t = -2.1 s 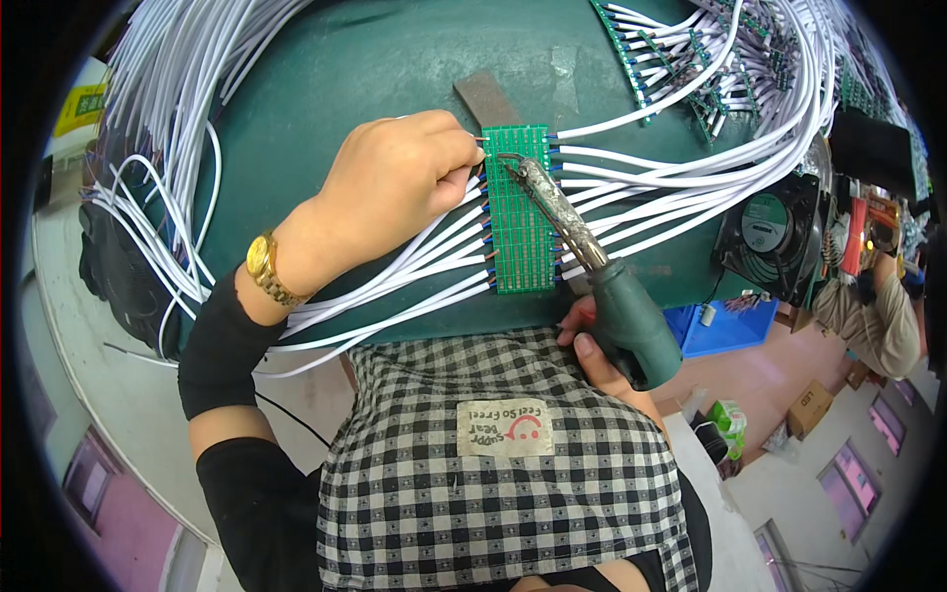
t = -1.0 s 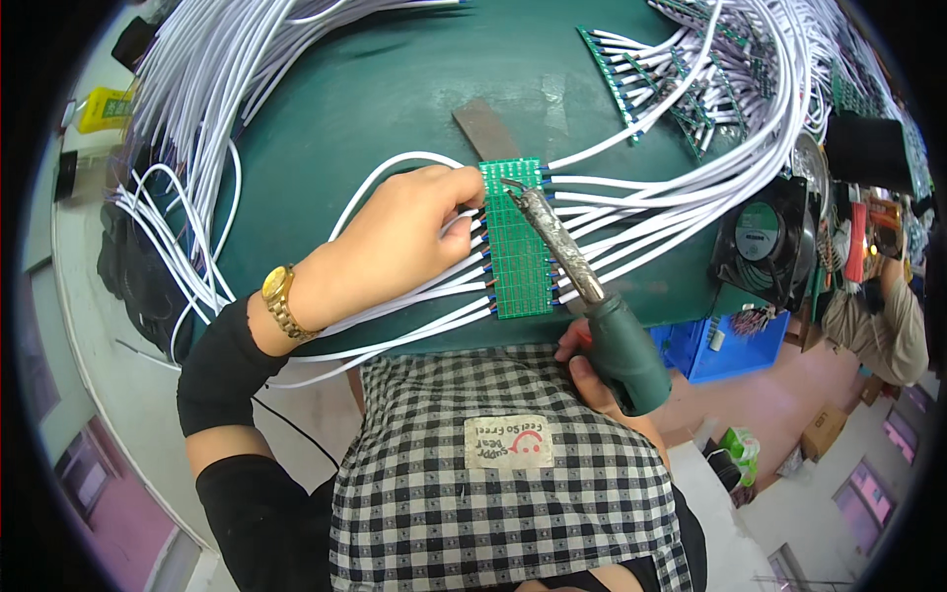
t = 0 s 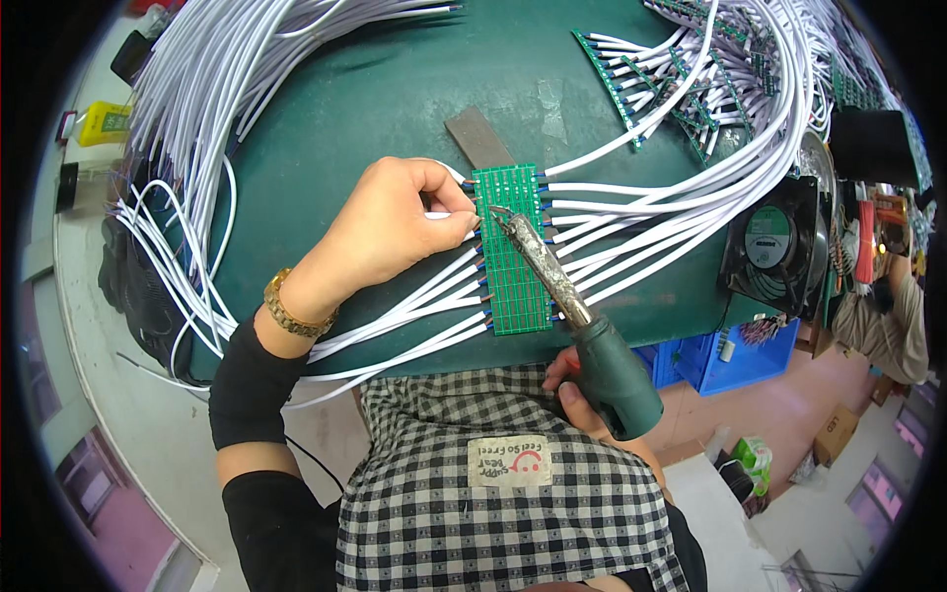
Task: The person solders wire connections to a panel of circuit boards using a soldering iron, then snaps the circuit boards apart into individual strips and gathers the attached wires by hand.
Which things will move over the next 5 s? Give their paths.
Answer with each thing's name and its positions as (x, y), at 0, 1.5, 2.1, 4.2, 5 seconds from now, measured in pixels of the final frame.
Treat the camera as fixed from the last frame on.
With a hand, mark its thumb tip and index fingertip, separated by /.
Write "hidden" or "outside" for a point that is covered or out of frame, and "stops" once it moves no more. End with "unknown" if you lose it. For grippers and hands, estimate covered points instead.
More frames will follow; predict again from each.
left hand: (470, 220)/(454, 222) (467, 222)/(450, 219) (467, 221)/(452, 215) (468, 215)/(452, 215) (459, 236)/(461, 227)

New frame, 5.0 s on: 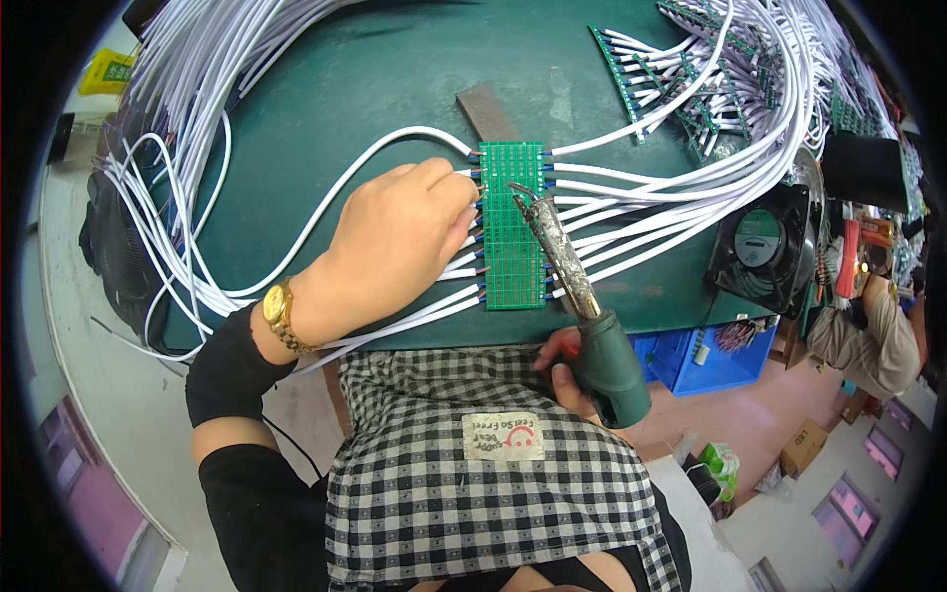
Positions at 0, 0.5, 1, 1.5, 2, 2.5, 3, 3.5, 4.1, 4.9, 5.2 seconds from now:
green soldering gun: (608, 355) (609, 369) (612, 374) (612, 372) (596, 379) (581, 374) (579, 376) (599, 378) (609, 370) (619, 365) (624, 365)
left hand: (460, 215)/(464, 206) (468, 216)/(474, 204) (469, 217)/(473, 200) (464, 217)/(479, 206) (463, 217)/(478, 206) (458, 221)/(478, 209) (459, 221)/(479, 207) (465, 227)/(478, 209) (458, 223)/(475, 207) (464, 227)/(457, 218) (474, 243)/(469, 233)
right hand: (550, 366)/(555, 341) (552, 370)/(552, 357) (553, 373)/(554, 357) (553, 372)/(553, 357) (537, 384)/(547, 358) (543, 374)/(546, 359) (530, 383)/(539, 356) (544, 381)/(547, 359) (549, 376)/(565, 341) (559, 366)/(559, 355) (571, 363)/(570, 349)

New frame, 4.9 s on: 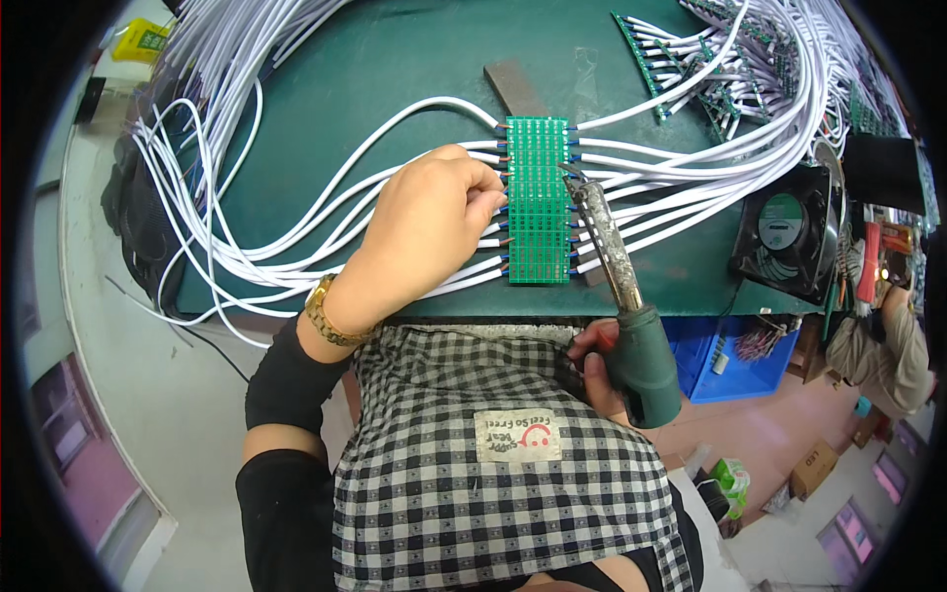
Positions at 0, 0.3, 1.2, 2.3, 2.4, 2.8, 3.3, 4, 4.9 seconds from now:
green soldering gun: (645, 352) (650, 353) (679, 230) (681, 188) (681, 198) (693, 210) (711, 212) (651, 376) (615, 361)
green circuit board panel with white wires: (539, 200) (539, 200) (544, 193) (545, 180) (546, 188) (569, 186) (579, 189) (556, 189) (556, 189)
left hand: (494, 200)/(487, 192) (503, 215)/(499, 205) (502, 190)/(496, 191) (508, 190)/(519, 169) (490, 188)/(514, 175) (505, 198)/(527, 186) (496, 214)/(543, 193) (496, 201)/(529, 187) (489, 191)/(522, 185)
right hand: (584, 351)/(585, 339) (596, 349)/(596, 335) (613, 269)/(620, 219) (608, 220)/(619, 172) (604, 232)/(622, 183) (610, 248)/(631, 199) (629, 254)/(645, 198) (590, 381)/(598, 354) (565, 371)/(568, 351)

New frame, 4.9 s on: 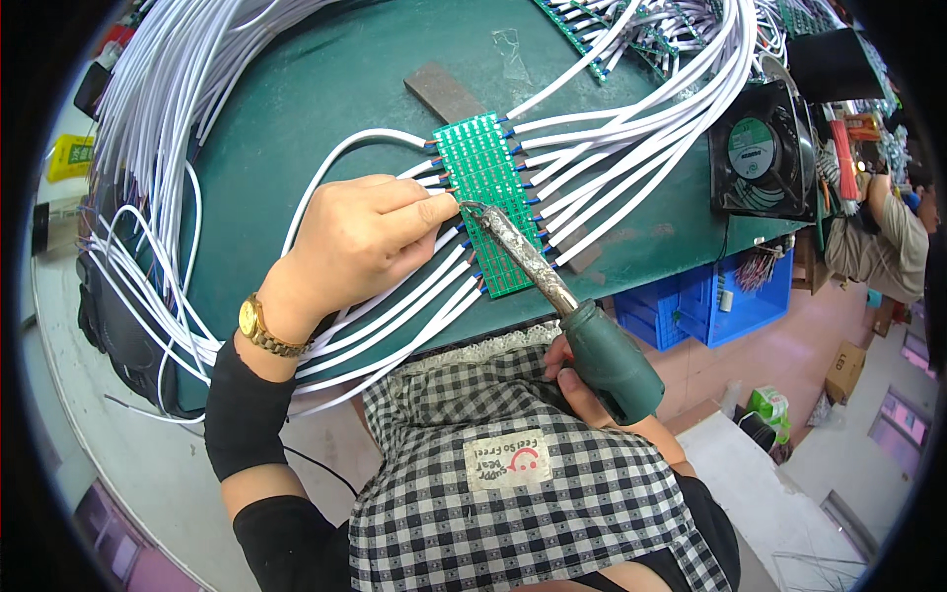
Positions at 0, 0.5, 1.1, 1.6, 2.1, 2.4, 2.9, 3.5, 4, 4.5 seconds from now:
green soldering gun: (605, 348) (598, 352) (598, 353) (596, 352) (615, 349) (619, 343) (623, 338) (626, 335) (627, 339) (630, 344)
left hand: (423, 223)/(450, 208) (419, 228)/(449, 209) (420, 230)/(446, 210) (420, 231)/(446, 210) (421, 230)/(447, 210) (417, 225)/(441, 208) (418, 224)/(443, 207) (434, 281)/(447, 260) (434, 286)/(447, 265) (443, 313)/(449, 281)
right hand: (558, 372)/(555, 352) (548, 380)/(551, 348) (549, 383)/(553, 351) (548, 380)/(550, 353) (557, 368)/(561, 336) (560, 364)/(563, 333) (561, 357)/(559, 340) (568, 355)/(567, 340) (568, 357)/(567, 342) (570, 363)/(578, 327)

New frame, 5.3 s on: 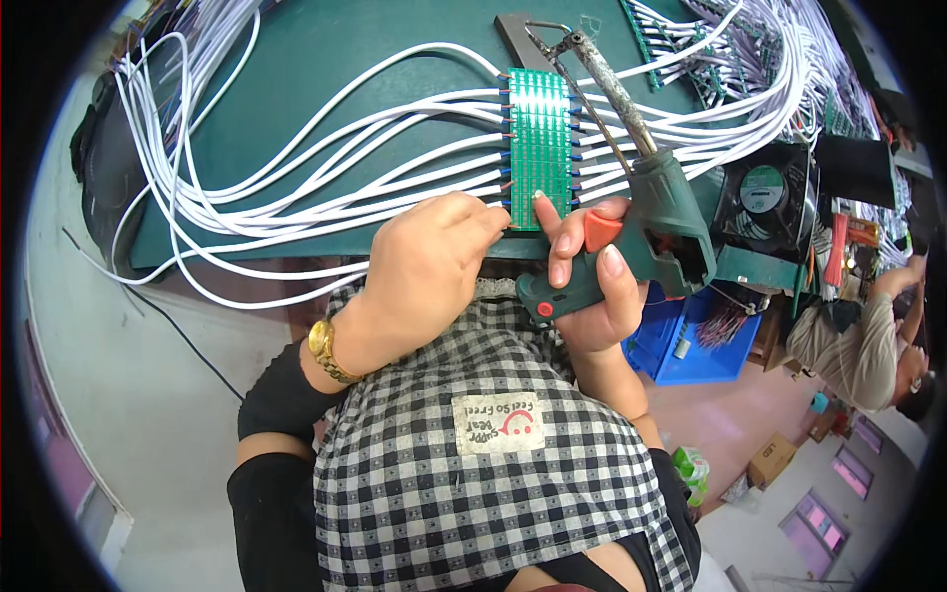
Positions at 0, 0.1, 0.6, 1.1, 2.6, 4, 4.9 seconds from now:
green soldering gun: (663, 212) (661, 209) (660, 204) (672, 256) (630, 367) (644, 359) (628, 360)
left hand: (493, 238)/(500, 219) (486, 237)/(496, 220) (496, 224)/(481, 222) (479, 224)/(475, 221) (489, 224)/(487, 217) (487, 208)/(484, 198) (469, 194)/(484, 183)
right hand: (605, 255)/(603, 204) (608, 253)/(604, 202) (606, 243)/(603, 194) (609, 293)/(605, 236) (578, 379)/(573, 358) (596, 366)/(607, 329) (571, 366)/(579, 324)

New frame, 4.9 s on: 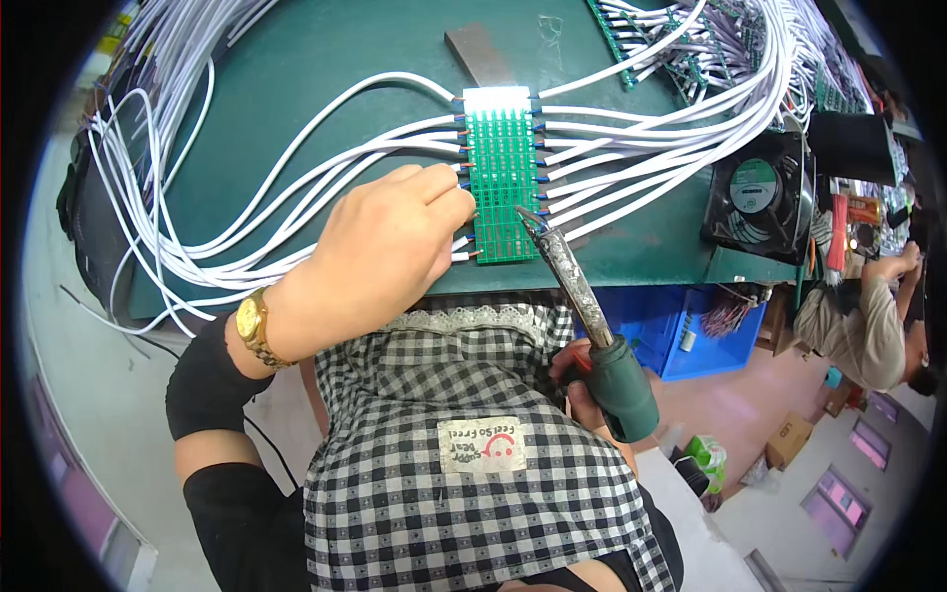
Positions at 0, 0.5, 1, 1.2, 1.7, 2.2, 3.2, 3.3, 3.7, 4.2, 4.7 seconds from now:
green soldering gun: (620, 379) (616, 367) (613, 363) (615, 365) (628, 366) (633, 363) (621, 371) (617, 369) (613, 371) (617, 379) (635, 380)
left hand: (441, 228)/(453, 217) (455, 234)/(457, 226) (462, 232)/(457, 219) (471, 235)/(461, 229) (463, 236)/(461, 227) (450, 249)/(450, 234) (448, 227)/(455, 220) (449, 224)/(454, 221) (456, 224)/(455, 222) stops
right hand: (563, 388)/(567, 346) (552, 382)/(562, 337) (553, 378)/(561, 331) (555, 377)/(563, 333) (570, 373)/(584, 331) (573, 372)/(587, 331) (563, 384)/(567, 345) (561, 385)/(565, 349) (555, 383)/(563, 355) (575, 378)/(572, 365) (576, 383)/(579, 356)

